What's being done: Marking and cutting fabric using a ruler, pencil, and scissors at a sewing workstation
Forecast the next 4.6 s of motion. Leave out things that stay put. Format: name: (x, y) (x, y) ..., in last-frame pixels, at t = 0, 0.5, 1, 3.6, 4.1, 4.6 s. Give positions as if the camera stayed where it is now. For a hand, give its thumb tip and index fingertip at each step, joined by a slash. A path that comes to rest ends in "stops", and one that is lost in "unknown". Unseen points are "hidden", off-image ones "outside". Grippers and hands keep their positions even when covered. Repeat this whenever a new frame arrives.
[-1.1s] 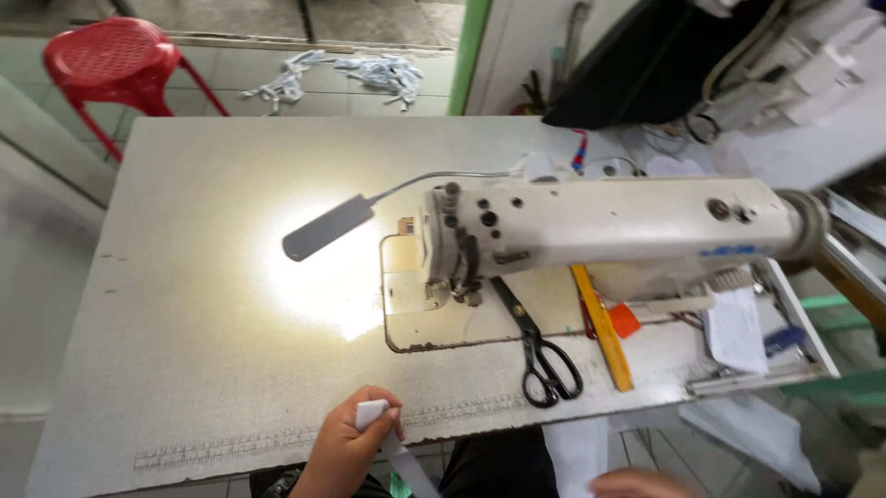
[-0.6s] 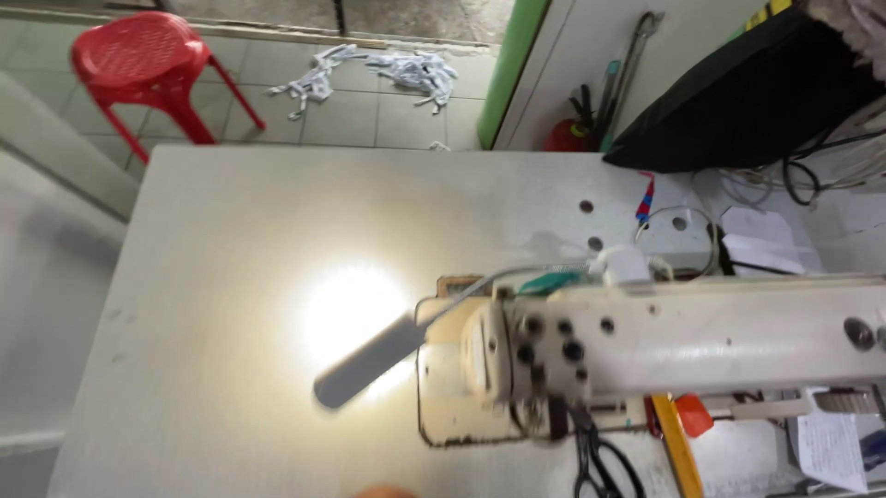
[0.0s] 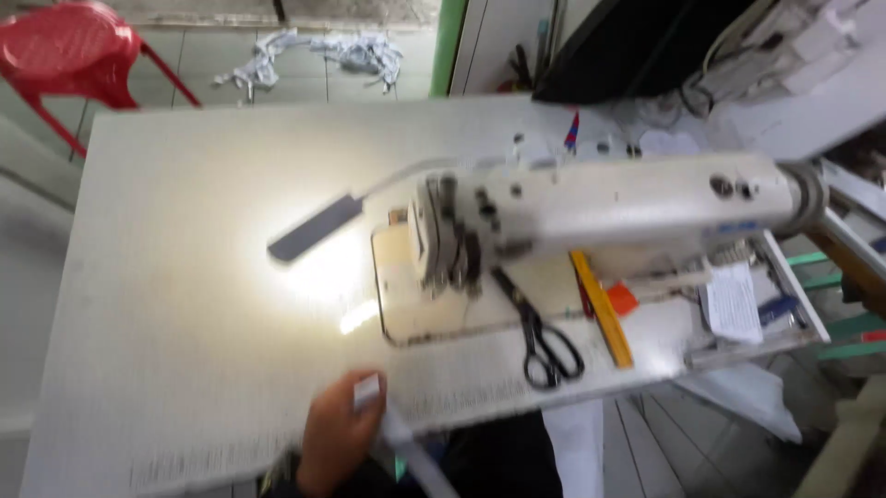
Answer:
white fabric strip: (403, 440) (491, 443) (590, 317) (579, 331) stops
left hand: (381, 383)/(379, 370) (488, 414)/(478, 405) (572, 337)/(547, 293) (611, 370)/(619, 356) outside outside
right hand: (544, 463)/(544, 459) (509, 480)/(513, 435) (610, 366)/(611, 346) unknown

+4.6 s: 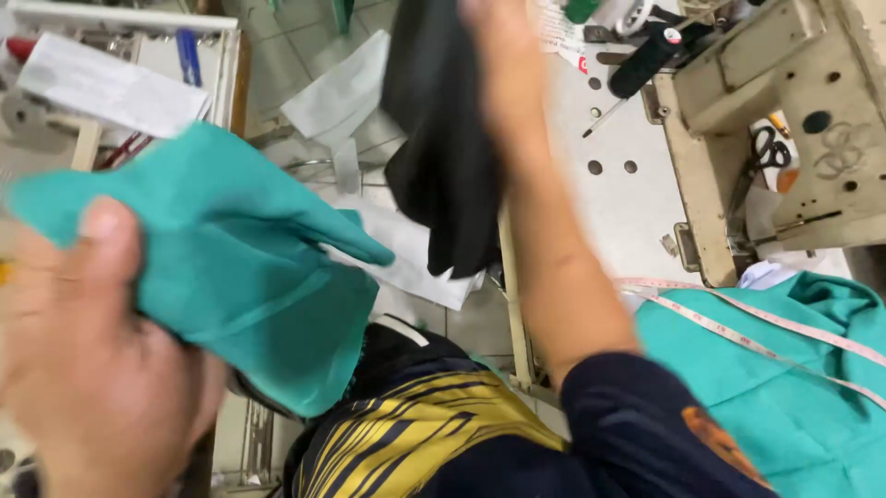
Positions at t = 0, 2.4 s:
black fabric piece: (443, 145) outside
left hand: (96, 215)/(150, 209) outside
right hand: (472, 3)/outside (274, 75)/(282, 93)

